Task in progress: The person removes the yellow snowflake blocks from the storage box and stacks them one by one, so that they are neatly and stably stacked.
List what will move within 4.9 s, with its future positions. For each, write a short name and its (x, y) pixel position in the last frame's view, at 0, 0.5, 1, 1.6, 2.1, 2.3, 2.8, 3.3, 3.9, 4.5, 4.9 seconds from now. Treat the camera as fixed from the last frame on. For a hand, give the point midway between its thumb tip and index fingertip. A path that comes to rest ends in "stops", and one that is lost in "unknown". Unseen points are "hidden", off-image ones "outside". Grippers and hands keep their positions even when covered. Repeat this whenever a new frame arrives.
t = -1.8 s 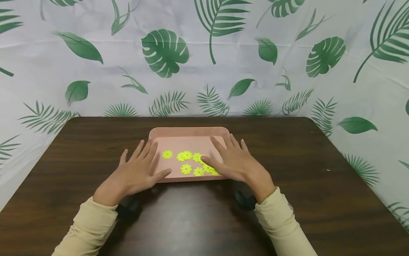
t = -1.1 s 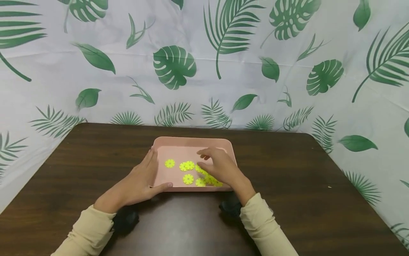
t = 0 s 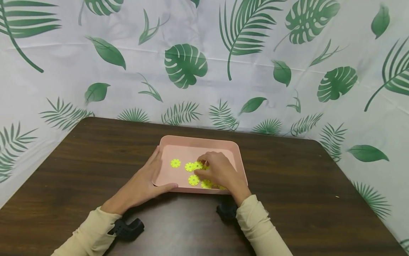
yellow snowflake block: (197, 166) (243, 150) (265, 163) (262, 168) stops
right hand: (198, 167) (244, 153) (265, 165) (263, 167) (251, 153) (241, 153) (213, 168) (210, 173) (209, 171) (211, 171) (214, 168)

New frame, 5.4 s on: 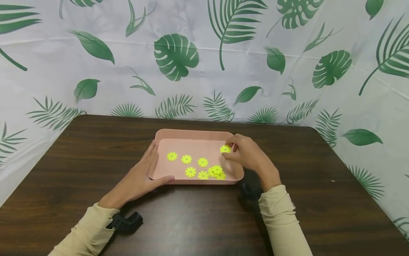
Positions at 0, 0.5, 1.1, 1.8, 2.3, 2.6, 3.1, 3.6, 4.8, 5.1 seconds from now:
yellow snowflake block: (226, 149) (242, 146) (257, 148) (260, 155) stops
right hand: (227, 151) (243, 148) (258, 151) (261, 157) (260, 157) (260, 158) (260, 155) (250, 145) (198, 146) (184, 150)

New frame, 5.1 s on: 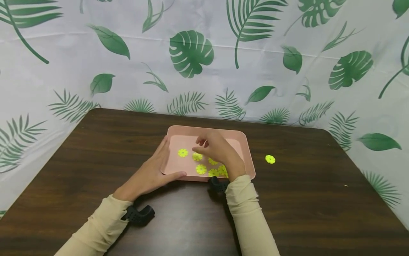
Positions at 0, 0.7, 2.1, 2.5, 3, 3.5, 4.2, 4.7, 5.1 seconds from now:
yellow snowflake block: (183, 153) (183, 153) (190, 150) (204, 144) (228, 143) (256, 145) (274, 155) stops
right hand: (196, 148) (184, 155) (190, 152) (204, 147) (228, 145) (257, 148) (276, 156) stops

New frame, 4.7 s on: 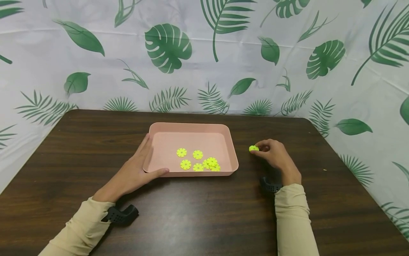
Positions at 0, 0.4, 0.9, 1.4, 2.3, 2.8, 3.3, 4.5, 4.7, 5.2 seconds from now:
yellow snowflake block: (181, 153) (181, 153) (181, 153) (181, 153) (181, 153) (181, 152) (180, 150) (191, 141) (198, 138) (226, 135)
right hand: (256, 150) (256, 149) (252, 138) (223, 133) (182, 147) (179, 153) (179, 152) (190, 145) (197, 143) (227, 139)

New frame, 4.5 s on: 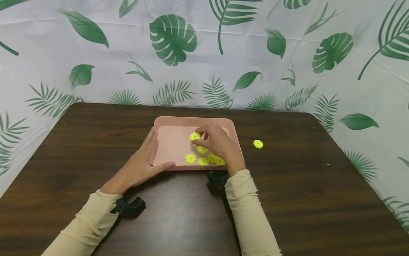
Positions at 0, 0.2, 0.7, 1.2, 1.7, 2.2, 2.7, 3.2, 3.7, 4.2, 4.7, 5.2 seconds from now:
yellow snowflake block: (196, 136) (203, 133) (232, 130) (259, 136) (260, 142) stops
right hand: (195, 140) (202, 137) (232, 133) (260, 137) (261, 143) (260, 143) (260, 143) (262, 140) (256, 132) (229, 132) (206, 138) (202, 149)

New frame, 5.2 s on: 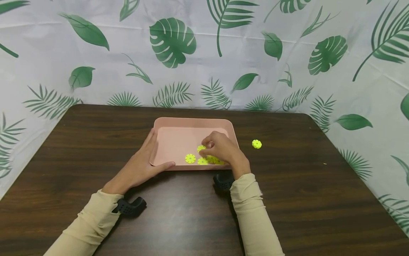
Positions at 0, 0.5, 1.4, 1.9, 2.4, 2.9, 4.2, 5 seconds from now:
yellow snowflake block: (201, 149) (202, 149) (201, 149) (221, 137) (251, 136) (259, 140) (257, 142) (256, 144)
right hand: (202, 149) (202, 150) (201, 152) (222, 140) (253, 137) (262, 141) (259, 142) (257, 136)

